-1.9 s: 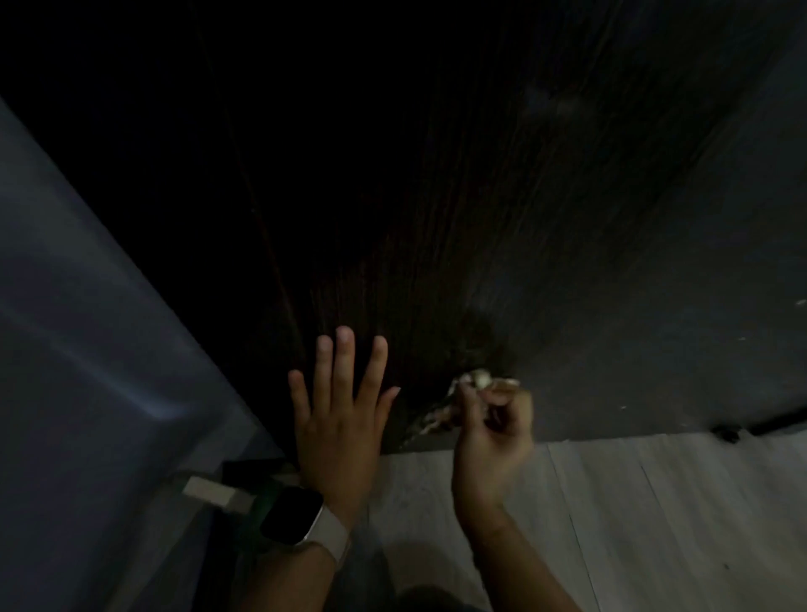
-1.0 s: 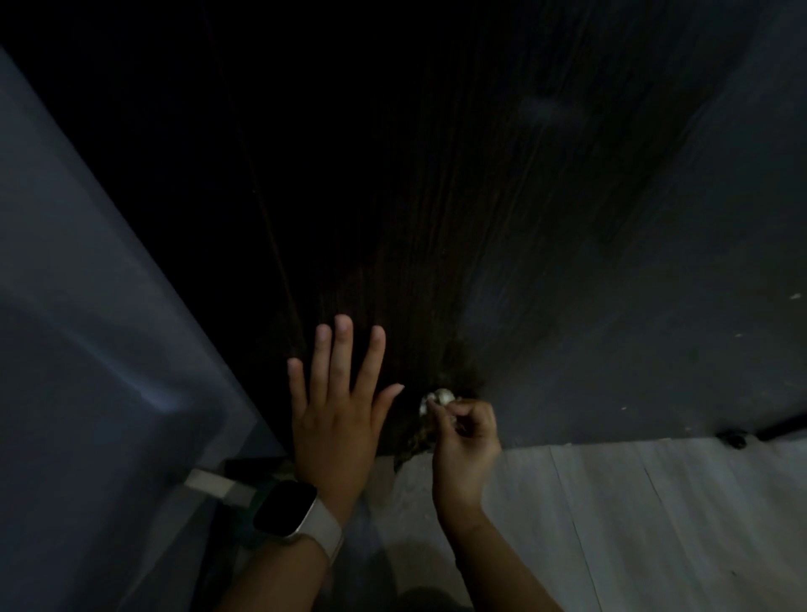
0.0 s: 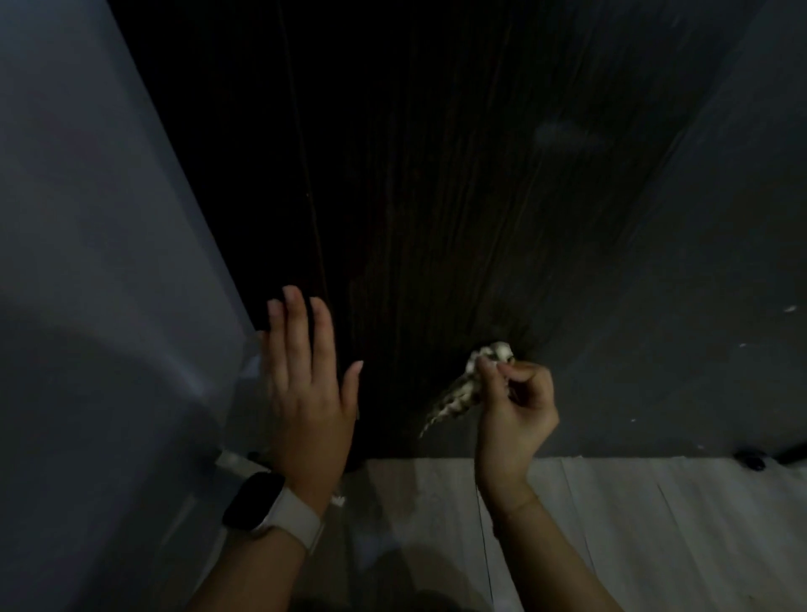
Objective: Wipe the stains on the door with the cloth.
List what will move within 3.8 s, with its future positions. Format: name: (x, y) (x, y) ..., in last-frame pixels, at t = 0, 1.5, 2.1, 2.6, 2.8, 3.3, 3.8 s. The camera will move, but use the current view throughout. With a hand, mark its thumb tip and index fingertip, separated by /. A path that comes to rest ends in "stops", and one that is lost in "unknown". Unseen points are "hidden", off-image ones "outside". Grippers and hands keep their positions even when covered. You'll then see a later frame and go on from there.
checkered cleaning cloth: (469, 381) (418, 374) (413, 407) (465, 436) (554, 419) (407, 420) (395, 443)
left hand: (360, 356)/(313, 296) (345, 360)/(312, 296) stops
right hand: (486, 363)/(496, 377) (424, 374)/(425, 380) (427, 387)/(436, 399) (475, 432)/(477, 435) (558, 418)/(577, 417) (415, 419)/(421, 418) (395, 448)/(398, 440)

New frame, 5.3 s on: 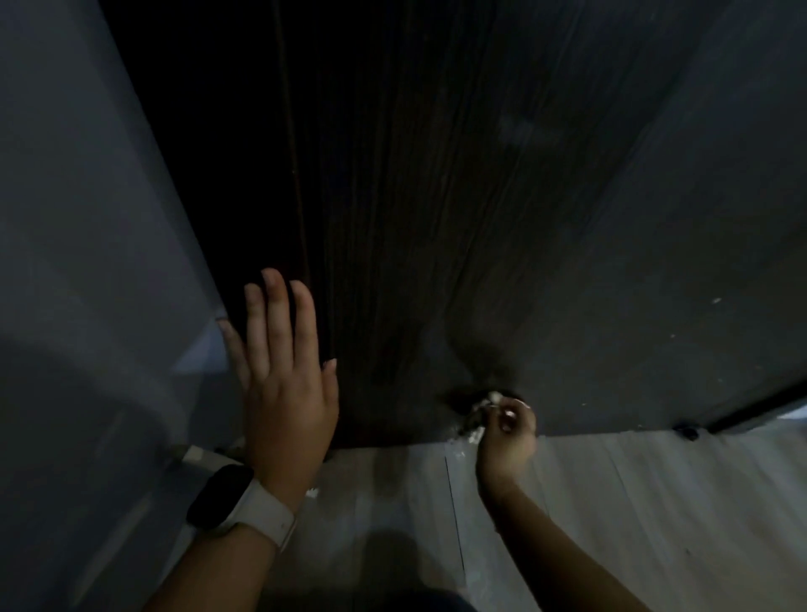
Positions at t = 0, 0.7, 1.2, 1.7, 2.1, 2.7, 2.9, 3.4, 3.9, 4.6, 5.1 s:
checkered cleaning cloth: (485, 411) (602, 348) outside hidden outside hidden hidden outside outside hidden hidden
left hand: (334, 354)/(291, 277) (409, 376)/(411, 287) outside unknown
right hand: (492, 408)/(495, 402) (635, 334)/(649, 328) outside unknown

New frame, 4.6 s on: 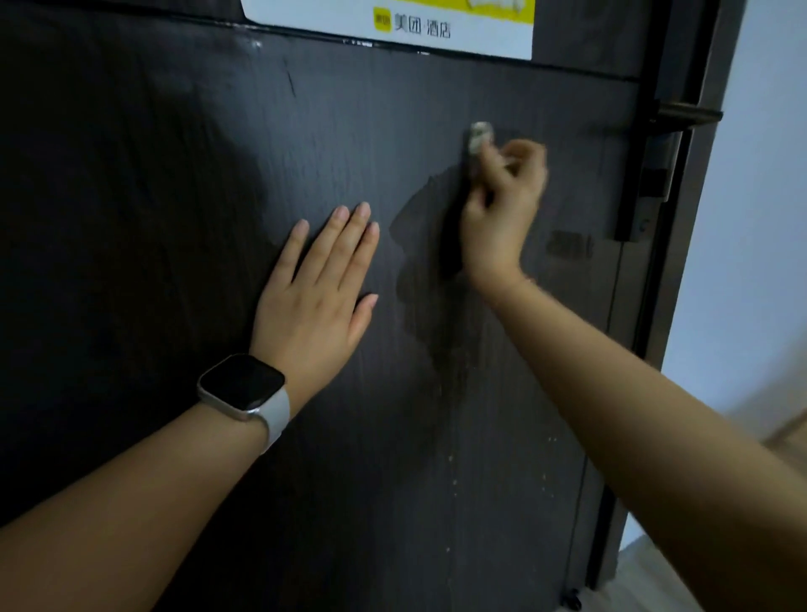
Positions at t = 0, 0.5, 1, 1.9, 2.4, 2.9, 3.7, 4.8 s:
checkered cleaning cloth: (480, 143) (406, 109) (475, 73) (208, 72) (256, 87) (262, 255) (402, 264) (331, 475)
left hand: (374, 286)/(367, 215) (283, 204)/(257, 112) (282, 200)/(246, 111) (219, 239)/(161, 123) (213, 237)/(167, 123) (213, 226)/(165, 121) (281, 331)/(254, 259) (284, 435)/(261, 368)
right hand: (488, 189)/(477, 138) (420, 147)/(403, 96) (472, 87)/(464, 73) (230, 107)/(193, 46) (291, 133)/(262, 77) (291, 285)/(266, 238) (427, 272)/(402, 249) (328, 498)/(331, 479)

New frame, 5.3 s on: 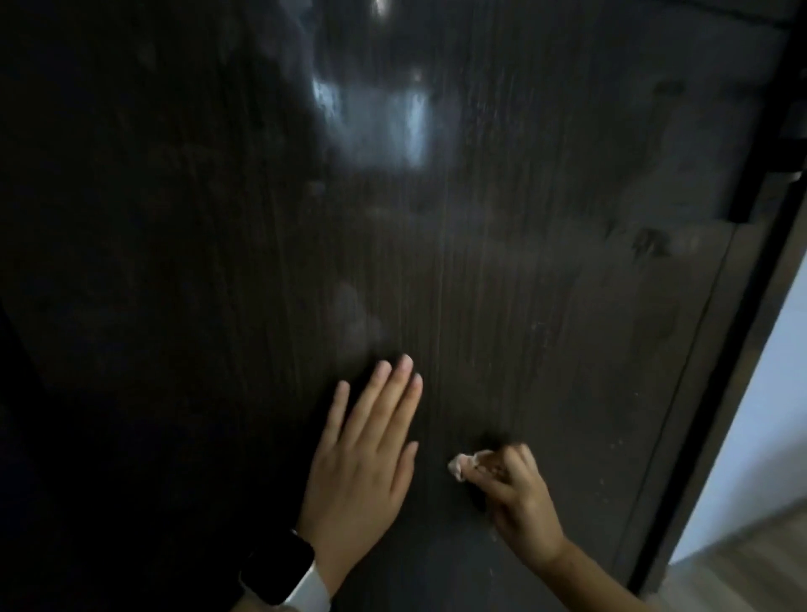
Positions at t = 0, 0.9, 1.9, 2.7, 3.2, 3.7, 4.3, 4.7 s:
checkered cleaning cloth: (470, 466) (511, 413) (512, 476) (474, 473) (468, 457) outside (480, 559) outside
left hand: (411, 441)/(411, 372) (451, 450)/(443, 378) (449, 447)/(441, 378) (363, 498)/(330, 427) (354, 502)/(330, 429) (390, 528)/(374, 466) (448, 570)/(449, 508) (439, 563)/(449, 507)
right hand: (467, 474)/(451, 454) (523, 404)/(516, 380) (529, 459)/(528, 441) (474, 489)/(475, 474) (473, 459)/(475, 440) (461, 573)/(462, 559) (490, 533)/(497, 535) outside

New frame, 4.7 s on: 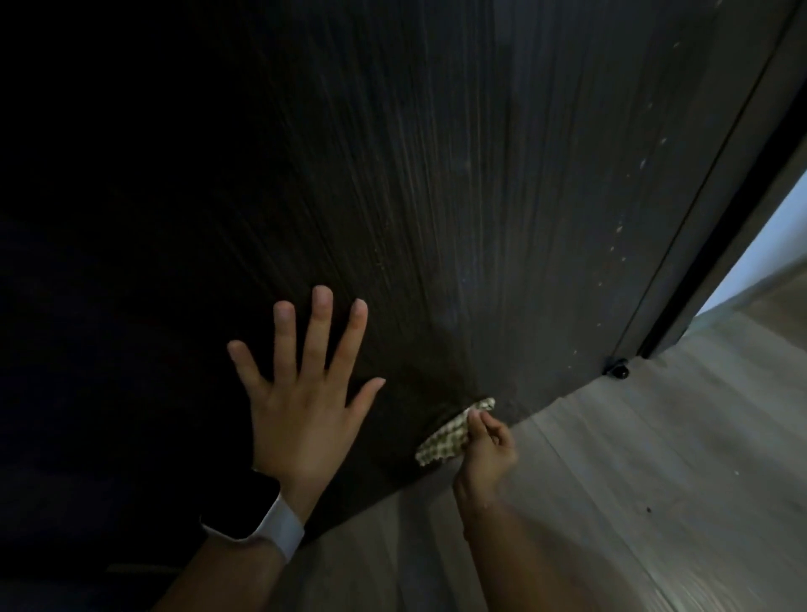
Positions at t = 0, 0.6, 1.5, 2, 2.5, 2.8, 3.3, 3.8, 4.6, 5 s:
checkered cleaning cloth: (451, 434) (452, 446) (482, 422) (499, 401) (499, 342) (486, 402) (444, 412) (441, 375) (269, 448) (348, 393)
left hand: (373, 372)/(352, 299) (378, 368)/(351, 298) (380, 368)/(352, 299) (379, 368)/(350, 298) (377, 366)/(346, 296) (379, 367)/(346, 297) (361, 412)/(340, 342) (290, 440)/(245, 370) (229, 450)/(197, 389) (263, 458)/(198, 386)
right hand: (468, 416)/(475, 413) (466, 430)/(472, 426) (487, 415)/(493, 407) (514, 387)/(521, 385) (491, 340)/(496, 337) (498, 386)/(507, 384) (462, 393)/(472, 392) (435, 385)/(448, 376) (280, 462)/(263, 455) (349, 398)/(347, 397)

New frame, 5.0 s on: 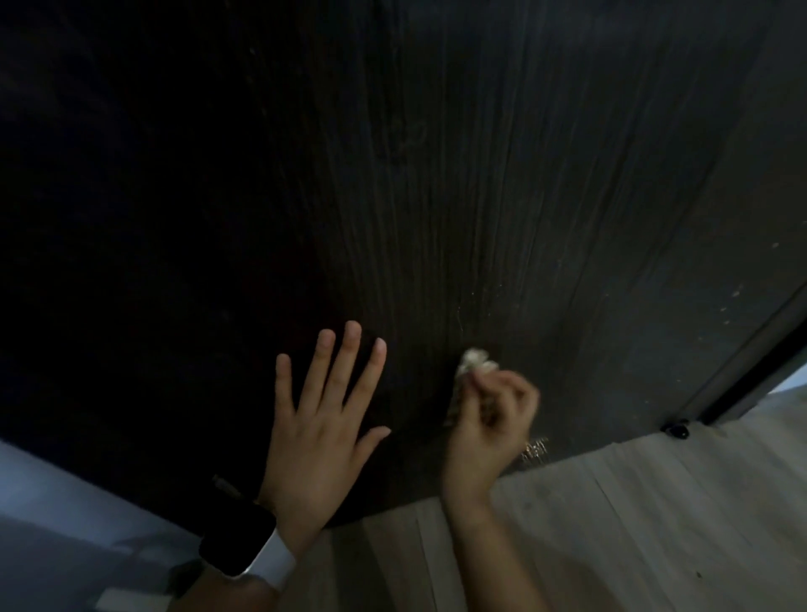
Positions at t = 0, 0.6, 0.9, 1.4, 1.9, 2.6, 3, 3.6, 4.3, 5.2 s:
checkered cleaning cloth: (469, 374) (516, 448) (387, 495) (501, 486) (407, 495) outside outside outside outside hidden
left hand: (379, 415)/(375, 329) (402, 435)/(395, 383) (398, 436)/(395, 386) (399, 436)/(396, 385) (396, 441)/(393, 389) (618, 377)/(606, 293) outside outside outside outside
right hand: (467, 379)/(471, 376) (516, 450)/(520, 447) (387, 498)/(382, 489) (517, 480)/(515, 467) (422, 489)/(427, 488) outside outside outside outside unknown

